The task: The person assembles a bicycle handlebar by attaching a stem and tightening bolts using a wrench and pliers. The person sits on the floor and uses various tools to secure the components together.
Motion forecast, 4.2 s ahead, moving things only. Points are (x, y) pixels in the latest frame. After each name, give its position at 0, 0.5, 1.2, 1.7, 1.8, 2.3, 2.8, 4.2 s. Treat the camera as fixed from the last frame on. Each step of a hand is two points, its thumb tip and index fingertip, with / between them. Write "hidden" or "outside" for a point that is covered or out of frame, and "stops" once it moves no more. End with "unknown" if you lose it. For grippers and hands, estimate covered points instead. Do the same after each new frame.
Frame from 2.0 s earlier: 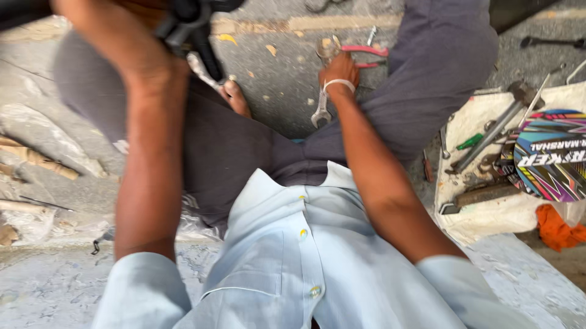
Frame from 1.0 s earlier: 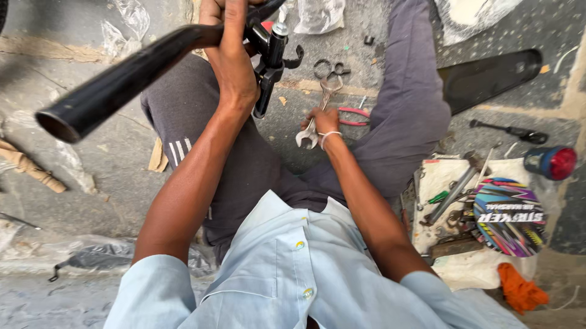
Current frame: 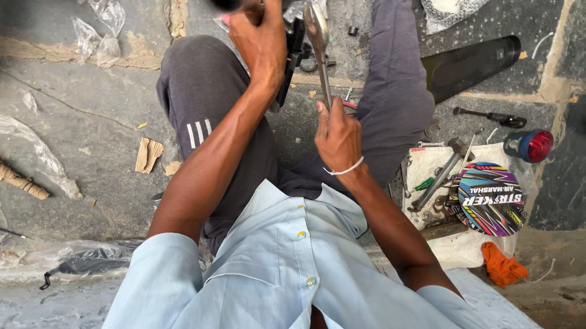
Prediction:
black bicycle handlebar with stem: (288, 27) (304, 30) (310, 34) (303, 35) (297, 28) (283, 24) (274, 21) (298, 32)
large open-ended steel wrench: (322, 69) (363, 89) (372, 104) (336, 74) (371, 83) (352, 121) (329, 127) (329, 76)
left hand: outside/(270, 26) outside/(278, 15) outside/(282, 13) outside/(280, 19) outside/(279, 18) outside/(287, 10) outside/(288, 4) (283, 10)/(278, 36)
right hand: (323, 115)/(324, 112) (330, 109)/(329, 103) (336, 103)/(337, 93) (328, 105)/(329, 98) (339, 110)/(335, 104) (326, 163)/(315, 153) (307, 167)/(300, 162) (317, 119)/(319, 117)

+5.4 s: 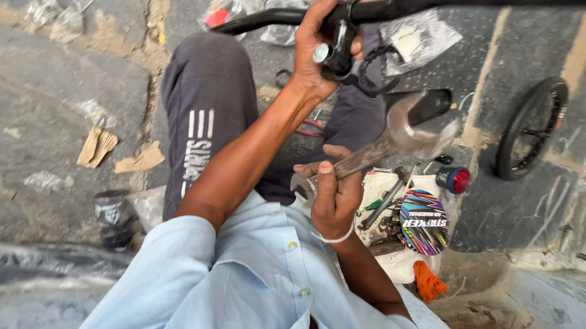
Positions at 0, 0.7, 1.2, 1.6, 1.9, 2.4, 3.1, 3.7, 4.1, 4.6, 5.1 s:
black bicycle handlebar with stem: (346, 16) (355, 26) (367, 32) (369, 36) (366, 41) (375, 49) (367, 45) (344, 18) (328, 5) (328, 17) (325, 24)
large open-ended steel wrench: (371, 155) (397, 192) (362, 161) (371, 161) (339, 129) (378, 137) (395, 184) (308, 116) (305, 86) stops
long silver stem bolt: (321, 53) (333, 60) (346, 67) (345, 55) (345, 60) (346, 83) (341, 78) (343, 42) (325, 44) (336, 44) (329, 52)
left hand: outside/(357, 9) (340, 8)/(366, 20) (358, 20)/(374, 20) (351, 16)/(370, 23) (347, 19)/(371, 29) (363, 42)/(378, 39) (349, 24)/(373, 39) outside/(326, 4) outside/(310, 3) outside/(316, 21) outside/(313, 30)
right hand: (329, 168)/(329, 152) (347, 156)/(340, 142) (330, 156)/(328, 143) (340, 162)/(333, 147) (319, 149)/(316, 141) (348, 161)/(342, 151) (353, 152)/(347, 140) (302, 115)/(302, 120) (357, 78)/(359, 73) (341, 51)/(347, 33) (340, 52)/(341, 44)

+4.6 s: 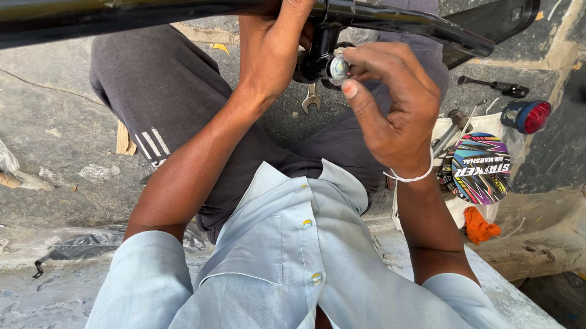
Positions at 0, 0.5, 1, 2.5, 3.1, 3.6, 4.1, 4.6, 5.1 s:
black bicycle handlebar with stem: (330, 14) (326, 25) (307, 46) (292, 52) (291, 48) stops
long silver stem bolt: (338, 68) (332, 78) hidden (303, 55) (303, 52) (302, 53) (302, 56) (310, 52) (304, 52)
left hand: outside/(315, 16) outside/(313, 29) outside/(303, 11) (229, 19)/(241, 21) (232, 19)/(245, 20) (233, 18)/(243, 21) (233, 17)/(244, 19) (226, 14)/(237, 15) (239, 14)/(246, 11)
right hand: (345, 77)/(352, 50) (345, 75)/(345, 67) (319, 62)/(325, 41) (306, 61)/(304, 55) (306, 58)/(304, 50) (309, 56)/(304, 54) (310, 56)/(309, 49) (314, 52)/(311, 48) (314, 51)/(313, 50)

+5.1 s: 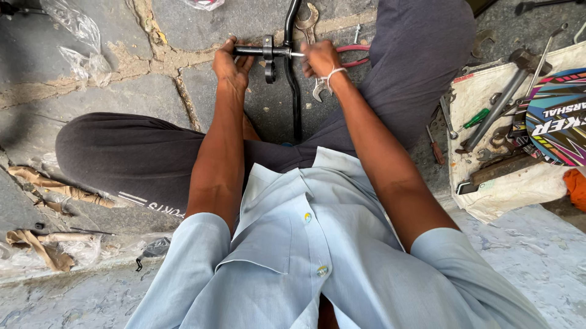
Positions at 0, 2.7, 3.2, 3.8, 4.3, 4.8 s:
black bicycle handlebar with stem: (287, 51) (262, 46) (264, 53) (191, 43) (201, 42) (205, 53)
left hand: (231, 42)/(237, 37) (197, 52)/(207, 45) (200, 47)/(206, 45) (208, 75)/(202, 68) (236, 80)/(239, 73) (242, 87)/(244, 77)
right hand: (304, 50)/(306, 49) (270, 42)/(275, 27) unknown

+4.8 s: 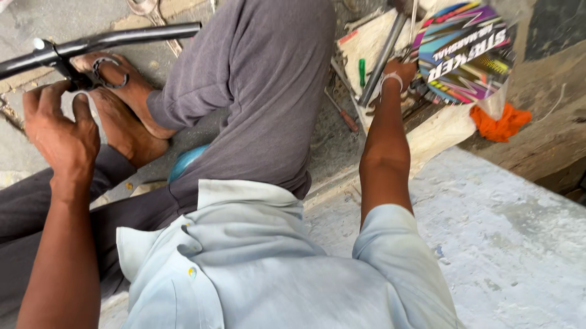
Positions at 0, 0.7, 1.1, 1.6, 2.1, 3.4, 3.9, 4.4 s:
black bicycle handlebar with stem: (50, 55) (118, 49) (107, 36) (107, 36) (73, 24) hidden (89, 45) (95, 45)
large open-ended steel wrench: (163, 27) (163, 27) (163, 27) (137, 25) outside (68, 132) (50, 131) (27, 158)
slim dark metal hand tool: hidden (421, 67) outside outside (1, 75) hidden hidden hidden
left hand: (76, 109)/(72, 95) (50, 85)/(48, 78) outside outside (1, 68)/(25, 75) unknown
right hand: (391, 58)/(396, 64) (439, 36)/(427, 44) (52, 139)/(34, 124) (141, 44)/(143, 24) outside (35, 126)/(32, 120) (36, 150)/(25, 130) outside

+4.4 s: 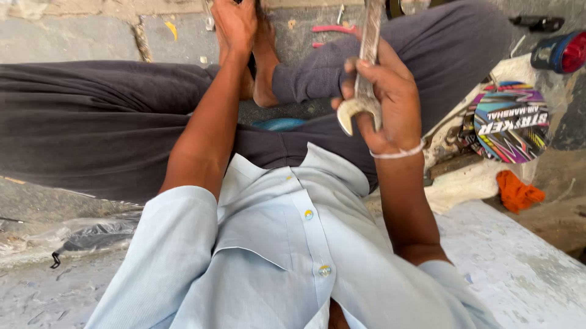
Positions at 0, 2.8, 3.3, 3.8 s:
black bicycle handlebar with stem: (255, 5) hidden hidden (251, 19)
large open-ended steel wrench: (368, 55) (293, 11) hidden hidden
right hand: (366, 54)/(357, 19) (297, 15)/(302, 13) (282, 2)/(287, 6) outside/(265, 3)

